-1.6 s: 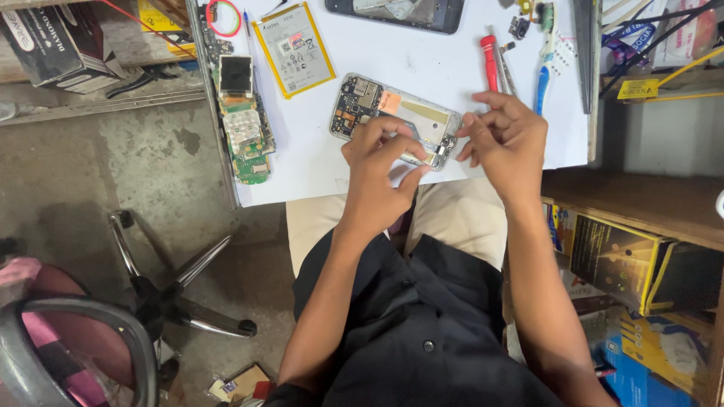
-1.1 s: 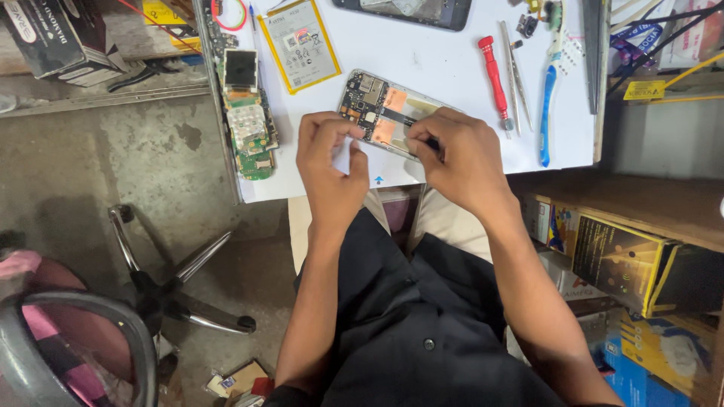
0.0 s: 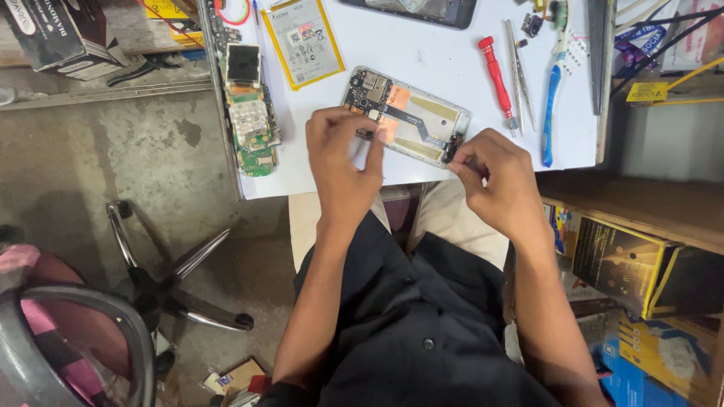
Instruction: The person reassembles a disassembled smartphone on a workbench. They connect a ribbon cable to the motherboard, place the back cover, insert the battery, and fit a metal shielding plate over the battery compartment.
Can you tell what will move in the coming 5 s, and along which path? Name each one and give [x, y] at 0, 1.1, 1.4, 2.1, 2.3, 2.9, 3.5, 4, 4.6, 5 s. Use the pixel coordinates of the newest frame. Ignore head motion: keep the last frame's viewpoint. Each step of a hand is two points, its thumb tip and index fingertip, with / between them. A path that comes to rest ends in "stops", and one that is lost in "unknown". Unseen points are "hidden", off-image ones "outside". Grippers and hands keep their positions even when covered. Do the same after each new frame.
grey shielding plate with camera lens: [414, 3] [414, 3] [414, 3] [414, 3] [414, 3] [414, 3] [414, 3] [414, 3] outside outside
left hand: [382, 132]/[374, 127] [377, 133]/[367, 122] [381, 133]/[367, 124] [380, 135]/[368, 125] [381, 135]/[369, 125] [382, 137]/[370, 125] [387, 140]/[376, 131] [368, 144]/[368, 133] stops
right hand: [454, 166]/[461, 161] [439, 166]/[435, 159] [443, 170]/[434, 162] [436, 175]/[439, 151] [436, 170]/[441, 157] [434, 172]/[449, 155] [478, 74]/[481, 65] [474, 32]/outside outside outside

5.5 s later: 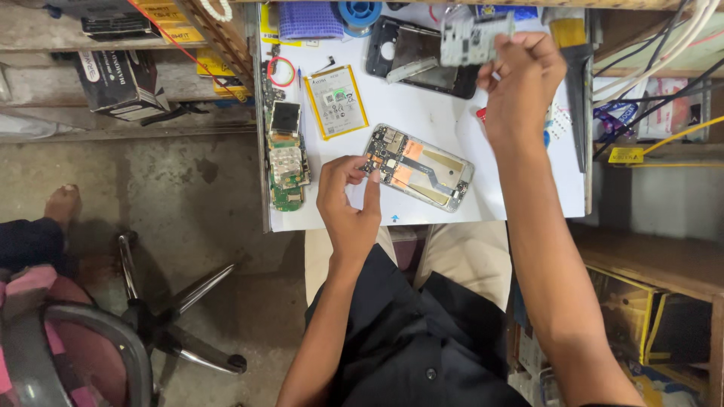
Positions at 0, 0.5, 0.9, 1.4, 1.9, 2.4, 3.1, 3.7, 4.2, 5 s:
grey shielding plate with camera lens: [476, 40] [419, 117] [394, 117] [393, 125] [394, 143] [386, 155] stops
left hand: [376, 172]/[366, 157] [402, 130]/[403, 110] [390, 128]/[385, 129] [386, 137]/[384, 141] [360, 135]/[352, 123] [368, 145]/[363, 134] [366, 149]/[365, 133] [367, 148]/[364, 132] [364, 145]/[363, 131] [374, 151]/[371, 135]
right hand: [504, 26]/[514, 31] [457, 97]/[462, 101] [396, 149]/[417, 75] [392, 157]/[408, 86] [390, 171]/[411, 110] [380, 180]/[397, 123] [377, 175]/[394, 119] [379, 172]/[394, 119] [373, 171]/[390, 117] [375, 179]/[389, 116]

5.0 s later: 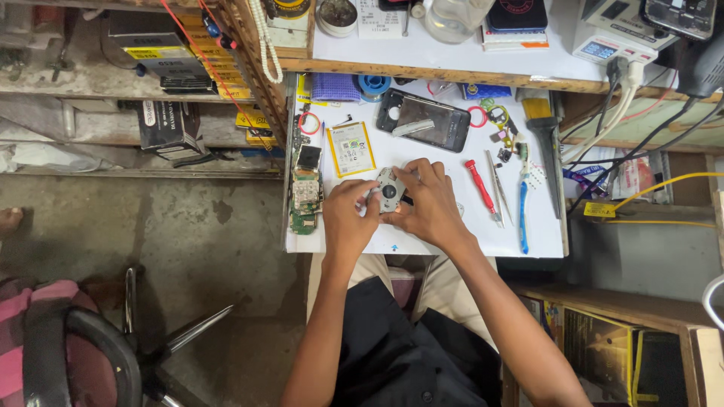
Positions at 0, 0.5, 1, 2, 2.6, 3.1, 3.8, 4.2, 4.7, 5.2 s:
open smartphone chassis: [407, 205] [409, 205] [408, 205] [409, 206] [421, 201] [428, 217] [423, 228] [427, 219] [421, 224] [422, 227]
grey shielding plate with camera lens: [389, 190] [388, 188] [389, 191] [388, 186] [398, 177] [404, 181] [410, 190] [422, 186] [418, 193] [419, 196]
left hand: [378, 196]/[377, 182] [392, 201]/[381, 178] [392, 202]/[374, 182] [385, 186]/[367, 184] [406, 182]/[385, 169] [412, 187]/[398, 170] [418, 195]/[410, 180] [410, 189]/[411, 197] [404, 193]/[398, 203] [414, 188]/[412, 203]
right hand: [378, 220]/[393, 167] [386, 216]/[396, 167] [394, 228]/[400, 188] [388, 225]/[406, 167] [396, 215]/[417, 161] [423, 170]/[411, 176] [412, 185]/[404, 189] [425, 178]/[428, 192] [424, 195]/[418, 190] [417, 199]/[412, 192]

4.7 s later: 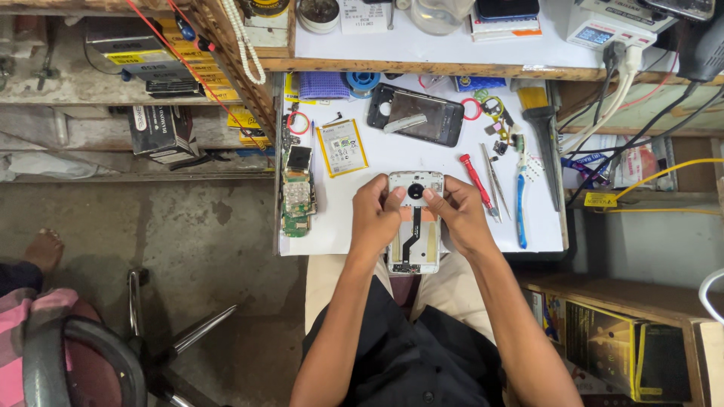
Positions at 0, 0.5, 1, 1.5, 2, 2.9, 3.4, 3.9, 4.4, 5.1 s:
left hand: [401, 189]/[395, 199] [411, 183]/[409, 199] [413, 188]/[405, 209] [399, 177]/[417, 193] [403, 174]/[404, 200] [417, 196]/[417, 184] [404, 191]/[403, 207] [394, 191]/[405, 185] [398, 196]/[401, 197] [395, 197]/[398, 209]
right hand: [421, 191]/[415, 185] [414, 195]/[409, 187] [432, 176]/[418, 199] [435, 173]/[422, 190] [436, 165]/[424, 195] [419, 187]/[411, 185] [425, 190]/[414, 184] [430, 182]/[418, 179] [428, 183]/[416, 181] [423, 183]/[411, 180]

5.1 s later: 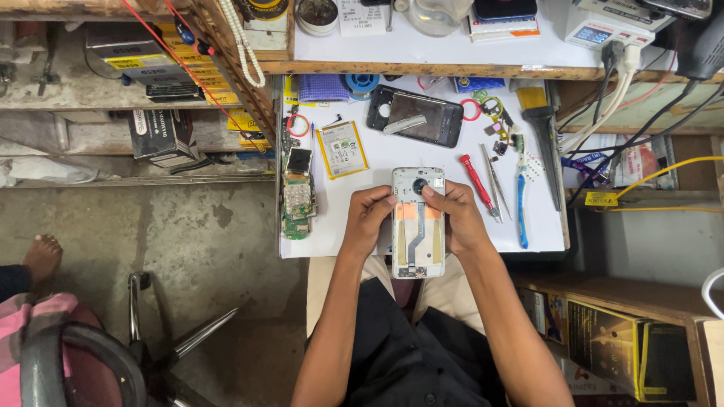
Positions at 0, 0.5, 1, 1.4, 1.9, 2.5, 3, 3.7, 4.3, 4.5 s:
grey shielding plate with camera lens: [419, 185] [420, 184] [421, 184] [417, 188] [415, 190] [414, 199] [414, 194] [410, 192] [407, 180] [408, 176]
left hand: [395, 199]/[398, 210] [398, 196]/[397, 209] [396, 197]/[407, 198] [400, 193]/[394, 211] [410, 199]/[415, 194] [413, 205]/[418, 195] [412, 198]/[417, 194] [390, 178]/[409, 186] [401, 181]/[408, 167] [415, 205]/[400, 161]
right hand: [423, 184]/[411, 181] [425, 181]/[413, 180] [425, 180]/[413, 177] [429, 183]/[412, 184] [424, 192]/[409, 189] [423, 177]/[416, 195] [421, 171]/[413, 186] [410, 214]/[412, 160] [418, 201]/[414, 162] [422, 196]/[415, 157]

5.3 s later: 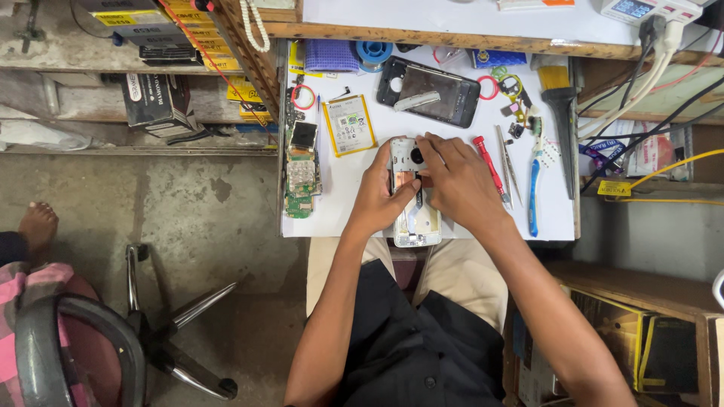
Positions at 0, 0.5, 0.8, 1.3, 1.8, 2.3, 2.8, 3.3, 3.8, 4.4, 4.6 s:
grey shielding plate with camera lens: [413, 155] [413, 156] [413, 156] [421, 161] [424, 161] [426, 164] [428, 161] [464, 140] [453, 144] stops
left hand: [417, 182]/[408, 137] [416, 184]/[407, 134] [415, 185]/[407, 134] [421, 185]/[417, 144] [420, 187]/[413, 142] [419, 188]/[420, 145] [420, 188]/[419, 142] [418, 182]/[403, 138] [411, 176]/[394, 137] [420, 176]/[408, 143] [417, 179]/[413, 154]
right hand: [425, 176]/[418, 134] [425, 181]/[415, 139] [426, 181]/[413, 143] [419, 182]/[413, 139] [417, 183]/[417, 139] [419, 184]/[425, 141] [425, 182]/[422, 137] [470, 159]/[481, 114] [457, 168]/[472, 135] [368, 129]/[375, 82] [351, 166]/[346, 83]

